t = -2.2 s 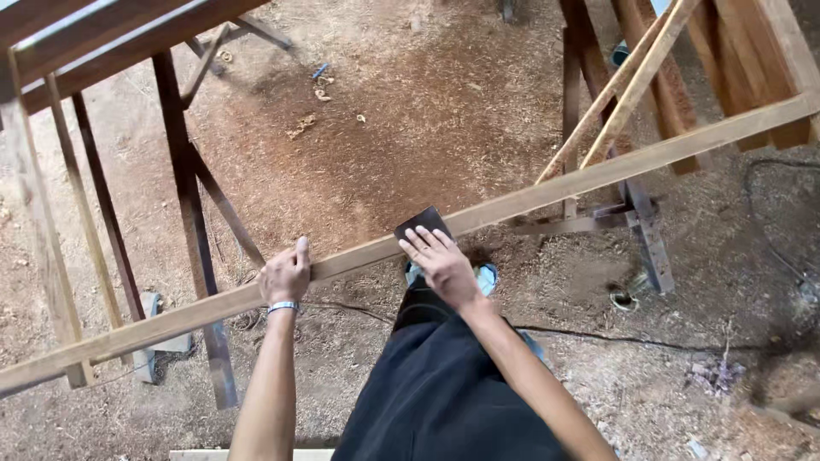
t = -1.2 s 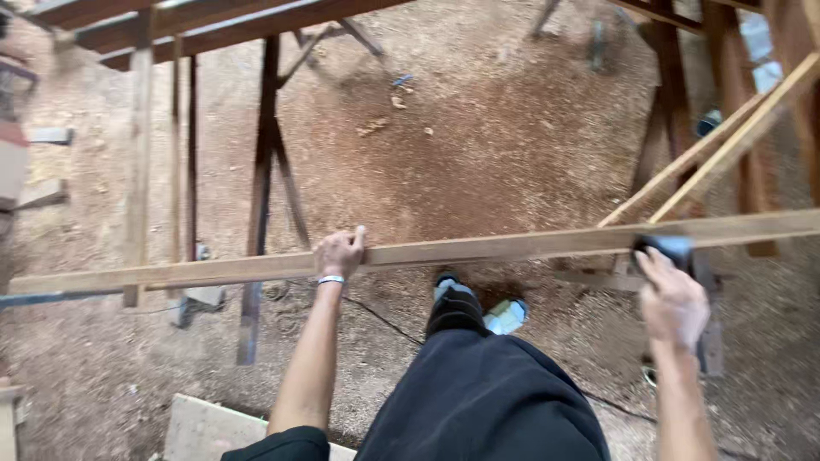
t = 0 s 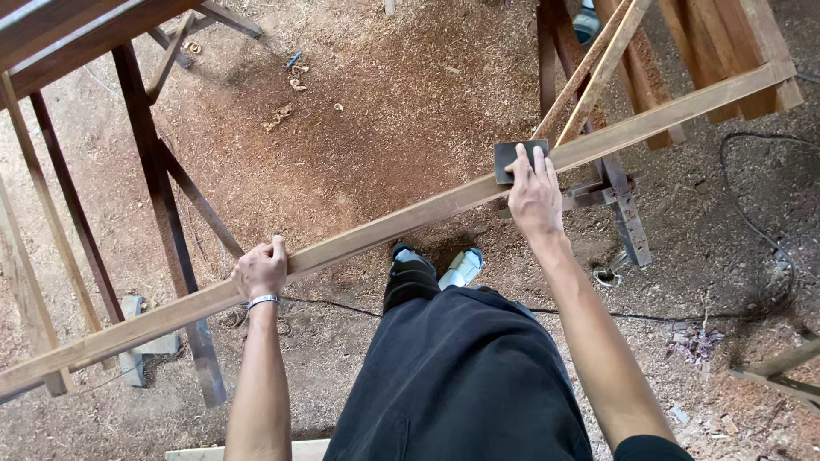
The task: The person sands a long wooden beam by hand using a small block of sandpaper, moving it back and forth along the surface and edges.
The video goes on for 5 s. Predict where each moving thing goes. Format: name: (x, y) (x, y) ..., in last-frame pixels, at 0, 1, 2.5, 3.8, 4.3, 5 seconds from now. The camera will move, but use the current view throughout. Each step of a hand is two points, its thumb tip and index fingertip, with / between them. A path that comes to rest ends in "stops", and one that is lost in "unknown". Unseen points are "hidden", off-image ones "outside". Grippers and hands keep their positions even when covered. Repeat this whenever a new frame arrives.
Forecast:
dark square sandpaper pad: (519, 160) (423, 205) (571, 160) (542, 175) (538, 167) (387, 214)
right hand: (519, 170)/(514, 154) (447, 209)/(423, 200) (545, 176)/(558, 155) (539, 202)/(521, 193) (529, 194)/(509, 170) (396, 226)/(374, 208)

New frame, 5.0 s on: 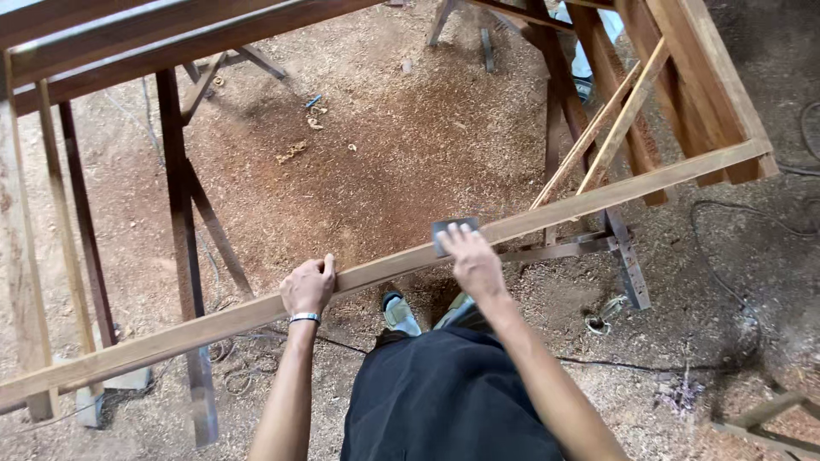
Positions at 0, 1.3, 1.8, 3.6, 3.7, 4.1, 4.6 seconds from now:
dark square sandpaper pad: (454, 234) (416, 237) (426, 246) (571, 211) (617, 195) (597, 186) (638, 181)
left hand: (326, 253)/(324, 280) (330, 252)/(319, 269) (340, 254)/(331, 266) (474, 259)/(454, 231) (485, 258)/(462, 225) (471, 240)/(464, 219) (473, 242)/(462, 222)
right hand: (463, 246)/(441, 228) (423, 253)/(403, 249) (437, 260)/(416, 250) (570, 227)/(561, 218) (612, 210)/(599, 192) (599, 210)/(582, 192) (625, 201)/(612, 181)

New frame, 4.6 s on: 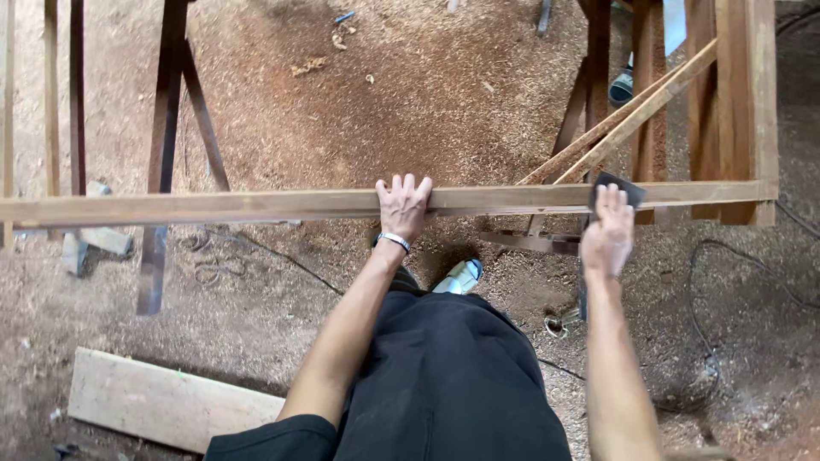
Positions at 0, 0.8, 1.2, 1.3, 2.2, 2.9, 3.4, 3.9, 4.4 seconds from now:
dark square sandpaper pad: (616, 193) (457, 196) (470, 168) (418, 174) (519, 175) (418, 169) (409, 184) (478, 174) (524, 169)
left hand: (431, 211)/(425, 187) (392, 214)/(384, 179) (390, 209)/(377, 184) (391, 209)/(376, 184) (387, 207)/(372, 183) (379, 208)/(372, 181) (380, 210)/(374, 179) (385, 211)/(378, 179) (390, 213)/(382, 184)
right hand: (597, 211)/(590, 186) (478, 219)/(462, 191) (470, 182)/(453, 172) (428, 189)/(410, 173) (511, 175)/(493, 177) (427, 178)/(410, 172) (429, 206)/(412, 186) (478, 208)/(482, 188) (512, 199)/(506, 179)

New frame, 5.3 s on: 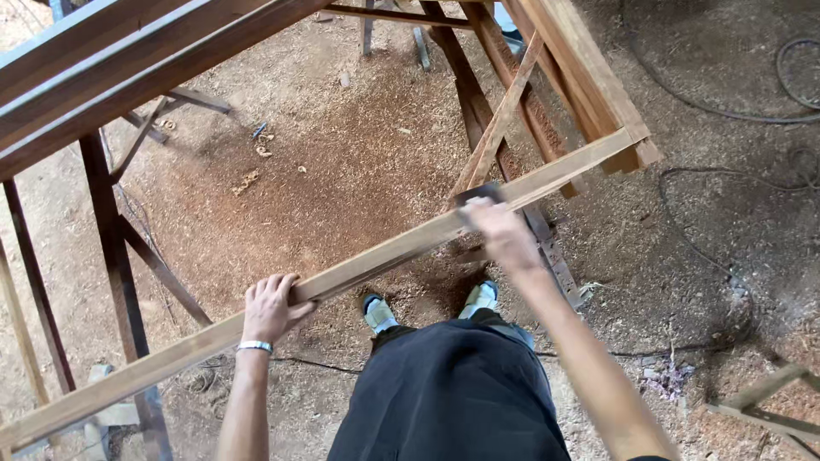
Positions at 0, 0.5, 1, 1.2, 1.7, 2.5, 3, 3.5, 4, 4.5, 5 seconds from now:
dark square sandpaper pad: (479, 200) (525, 193) (524, 190) (532, 187) (538, 228) (482, 239) (483, 222) (463, 234) (463, 241) (501, 213) (500, 213)
left hand: (319, 305)/(297, 275) (397, 263)/(372, 249) (398, 263)/(372, 253) (398, 263)/(372, 254) (393, 265)/(369, 251) (396, 254)/(370, 244) (395, 256)/(370, 242) (396, 254)/(373, 240) stops
right hand: (480, 222)/(463, 213) (551, 206)/(530, 197) (540, 198)/(533, 187) (542, 190)/(533, 184) (528, 217)/(534, 211) (474, 242)/(479, 240) (467, 228)/(480, 232) (470, 228)/(474, 232) (465, 234)/(464, 236) (477, 225)/(488, 236) (510, 207)/(513, 208)

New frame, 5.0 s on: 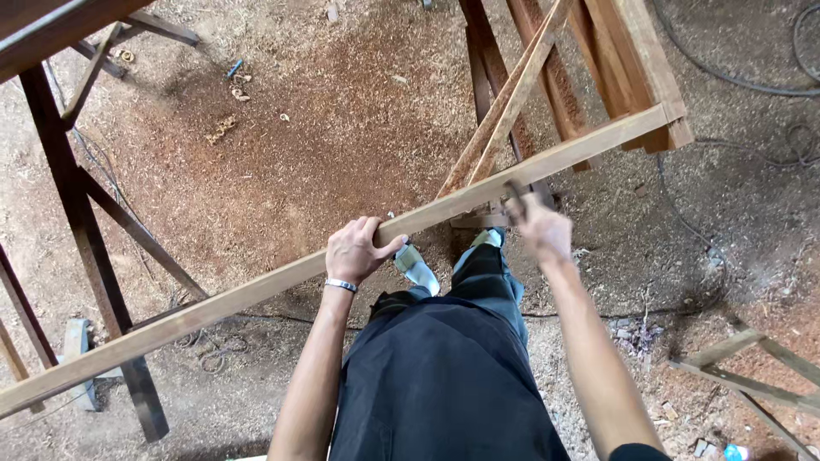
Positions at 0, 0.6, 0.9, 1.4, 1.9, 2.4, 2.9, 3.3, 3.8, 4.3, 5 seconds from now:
dark square sandpaper pad: (515, 196) (516, 197) (539, 184) (625, 157) (591, 167) (586, 170) (596, 163) (576, 182) (553, 181) (547, 179) (510, 206)
left hand: (406, 239)/(380, 224) (410, 237)/(381, 226) (395, 218)/(379, 232) (373, 218)/(358, 243) (374, 224)/(359, 250) (373, 221)/(358, 242) (370, 219)/(355, 247) (373, 216)/(358, 239) stops
right hand: (528, 191)/(530, 190) (535, 190)/(538, 194) (553, 187)/(561, 180) (594, 167)/(590, 174) (581, 173)/(585, 181) (589, 171)/(589, 178) (585, 169)/(583, 184) (571, 178)/(574, 188) (551, 184)/(544, 196) (531, 197)/(529, 206) (514, 203)/(515, 210)

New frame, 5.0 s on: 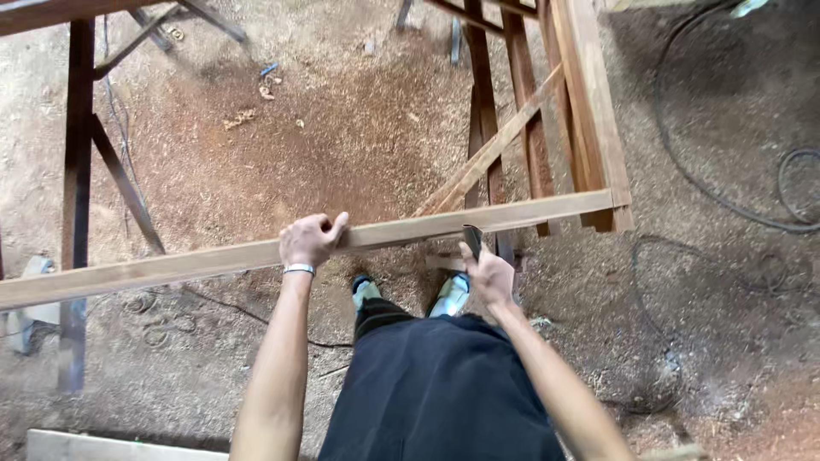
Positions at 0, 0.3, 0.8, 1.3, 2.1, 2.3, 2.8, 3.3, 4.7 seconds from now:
dark square sandpaper pad: (473, 241) (462, 236) (483, 218) (450, 231) (434, 212) (395, 241) (391, 238) (370, 236) (356, 222)
left hand: (348, 215)/(329, 235) (343, 210)/(326, 226) (335, 206)/(321, 218) (329, 205)/(316, 216) (319, 207)/(311, 214) (317, 210)/(308, 216) (317, 214)/(308, 217) (316, 216)/(306, 219) (307, 200)/(313, 208)
right hand: (475, 238)/(478, 247) (465, 236)/(465, 253) (454, 222)/(454, 244) (438, 225)/(442, 233) (412, 220)/(419, 229) (388, 237)/(394, 257) (387, 235)/(406, 230) (362, 239)/(376, 248) (331, 231)/(338, 254)

